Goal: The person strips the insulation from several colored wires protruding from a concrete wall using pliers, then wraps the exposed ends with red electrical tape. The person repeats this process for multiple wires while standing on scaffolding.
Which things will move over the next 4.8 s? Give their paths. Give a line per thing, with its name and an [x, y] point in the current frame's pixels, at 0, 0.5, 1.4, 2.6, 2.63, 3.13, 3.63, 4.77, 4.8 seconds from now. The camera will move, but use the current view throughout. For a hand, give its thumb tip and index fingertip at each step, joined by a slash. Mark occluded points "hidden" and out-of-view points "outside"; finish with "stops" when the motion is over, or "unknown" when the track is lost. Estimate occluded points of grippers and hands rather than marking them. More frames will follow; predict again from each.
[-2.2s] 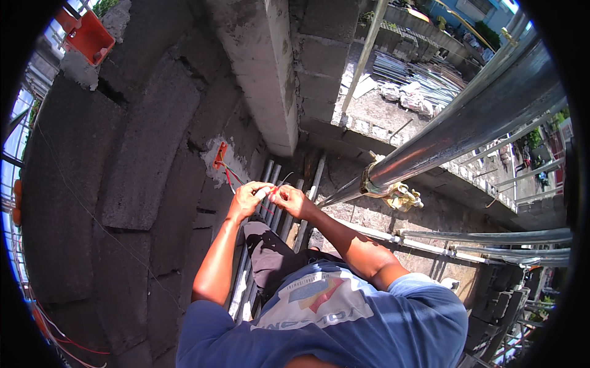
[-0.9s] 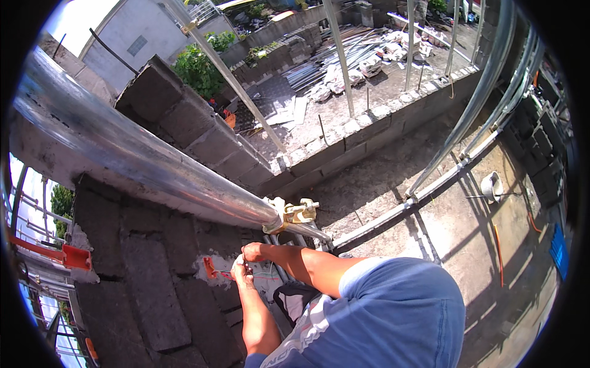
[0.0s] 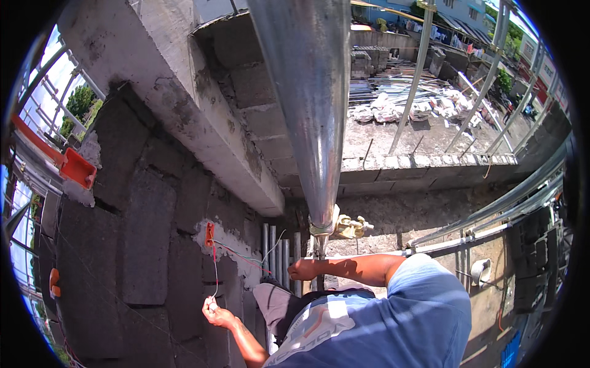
green wire: [249, 259] [249, 259] hidden hidden hidden hidden hidden [261, 257] [262, 258]
white wire with red taped ends: [217, 274] [237, 266] [240, 272] [240, 272] [240, 272] [241, 261] [240, 256] stops
left hand: [213, 300]/[213, 298] [269, 283]/[274, 280] [270, 298]/[271, 297] [269, 303]/[270, 301] [270, 303]/[270, 302] [238, 271]/[240, 268] [232, 252]/[233, 247] [233, 255]/[230, 252] [233, 254]/[229, 251]
right hand: [291, 278]/[294, 275] [294, 285]/[290, 275] [55, 227]/[52, 212] [142, 197]/[147, 208] [160, 202]/[166, 212] [232, 259]/[233, 250] [253, 261]/[257, 260] [252, 257]/[249, 260] [252, 256]/[249, 260]

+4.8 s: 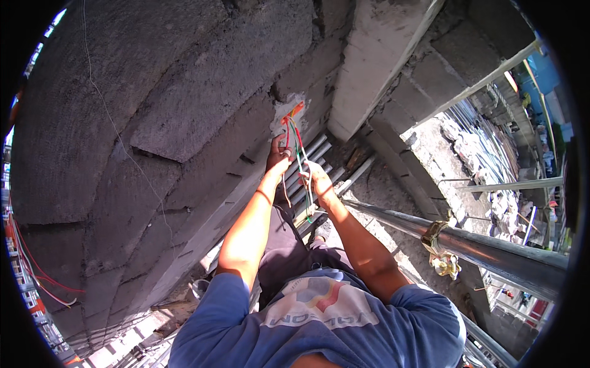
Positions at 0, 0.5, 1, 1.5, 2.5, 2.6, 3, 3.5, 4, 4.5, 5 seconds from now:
long white wire: [303, 172] [289, 166] [297, 179] [300, 207] [310, 175] [313, 175] [283, 218] [279, 214] [278, 205] [279, 199] [284, 193]
green wire: [304, 167] [284, 199] [297, 209] [296, 233] [291, 214] [293, 214] [277, 235] [281, 224] [297, 199] [276, 217] [275, 209]
white wire with red taped ends: [303, 156] [310, 153] [311, 155] [315, 164] stops
thin red wire: [284, 170] [289, 175] [293, 161] stops
left hand: [291, 147]/[288, 141] [293, 155]/[296, 150] [295, 193]/[298, 187] [299, 217]/[301, 217] [298, 204]/[301, 207] [301, 202]/[302, 206] [280, 217]/[285, 217] [273, 196]/[276, 194] [284, 185]/[285, 181] [284, 182]/[283, 183] [288, 179]/[288, 181]
right hand: [311, 167]/[303, 167] [319, 164]/[320, 169] [326, 176]/[326, 171] [297, 180]/[291, 184] [306, 196]/[301, 191] [308, 195]/[304, 191] [294, 204]/[293, 206] [285, 208]/[285, 211] [296, 191]/[292, 192] [279, 210]/[280, 208] [291, 189]/[288, 184]

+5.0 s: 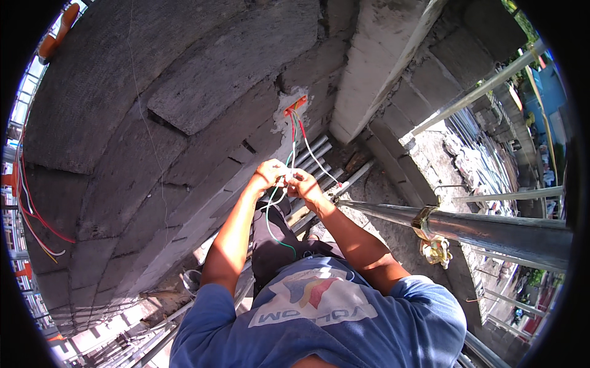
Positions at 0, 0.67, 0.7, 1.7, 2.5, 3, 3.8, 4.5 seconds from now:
long white wire: [282, 184] [292, 190] [292, 190] [236, 159] [263, 180] [292, 195] [292, 144] [287, 147]
green wire: [272, 196] [253, 197] [253, 197] [288, 192] [254, 212] [252, 168] hidden hidden
left hand: [286, 168]/[286, 170] [274, 170]/[273, 166] [272, 168]/[272, 163] [294, 198]/[289, 177] [264, 177]/[270, 172] [253, 168]/[256, 159] [295, 147]/[295, 150] [287, 151]/[286, 151]
right hand: [288, 178]/[286, 174] [292, 175]/[287, 171] [293, 174]/[287, 171] [264, 156]/[269, 156] [293, 147]/[288, 146] [306, 153]/[302, 156] [193, 61]/[211, 67] [219, 105]/[236, 97]

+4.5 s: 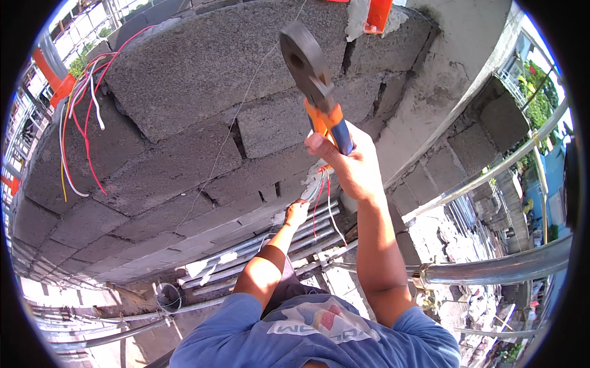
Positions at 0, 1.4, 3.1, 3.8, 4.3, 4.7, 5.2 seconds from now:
pliers with orange and blue handles: [321, 97] [312, 212] [335, 269] [341, 280] [337, 279] [339, 293] [344, 314]
long white wire: [308, 200] [296, 206] hidden [57, 144] [69, 187] stops
green wire: hidden hidden [288, 219] [288, 219] [288, 219] [313, 193] [313, 259]
right hand: [315, 144]/[324, 144] [318, 229]/[320, 225] [333, 280]/[339, 283] [341, 290]/[347, 294] [337, 293]/[341, 294] [339, 307]/[345, 312] [340, 323]/[346, 328]

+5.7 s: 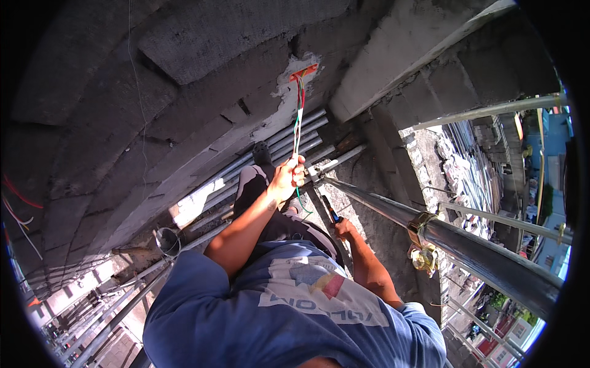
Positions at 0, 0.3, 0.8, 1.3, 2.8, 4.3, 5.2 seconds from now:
pliers with orange and blue handles: [330, 211] [332, 221] [318, 200] [268, 174] [282, 164] [283, 194] [299, 203]
green wire: [298, 189] [280, 195] [253, 164] [243, 155] [271, 150] hidden hidden
white wire with red taped ends: [298, 138] [286, 142] [310, 130] stops
thin red wire: [295, 138] [282, 142] [291, 130] stops
left hand: [295, 155]/[302, 158] [275, 175]/[283, 176] [248, 166]/[249, 165] [236, 162]/[233, 160] [255, 169]/[249, 167] unknown
right hand: [330, 226]/[335, 227] [331, 234]/[337, 236] [319, 222]/[322, 215] [275, 198]/[277, 191] [295, 193]/[291, 189] [290, 213]/[298, 200] [303, 225]/[310, 212]

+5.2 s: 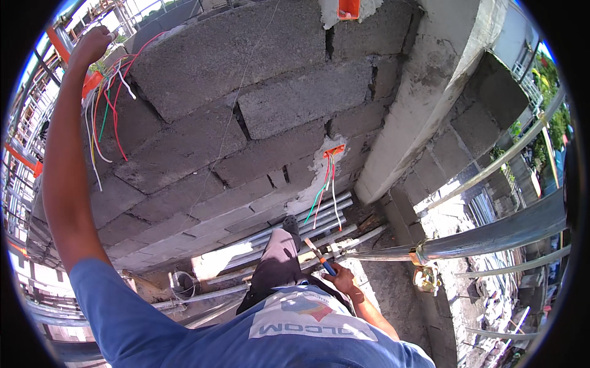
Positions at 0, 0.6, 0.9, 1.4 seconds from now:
pliers with orange and blue handles: [321, 259] [255, 7] outside [207, 13]
left hand: [115, 31]/[106, 35] [248, 275]/[244, 269] [259, 303]/[259, 300] [275, 338]/[276, 333]
right hand: [323, 277]/[330, 268] [275, 48]/[281, 3] outside [220, 20]/[228, 0]

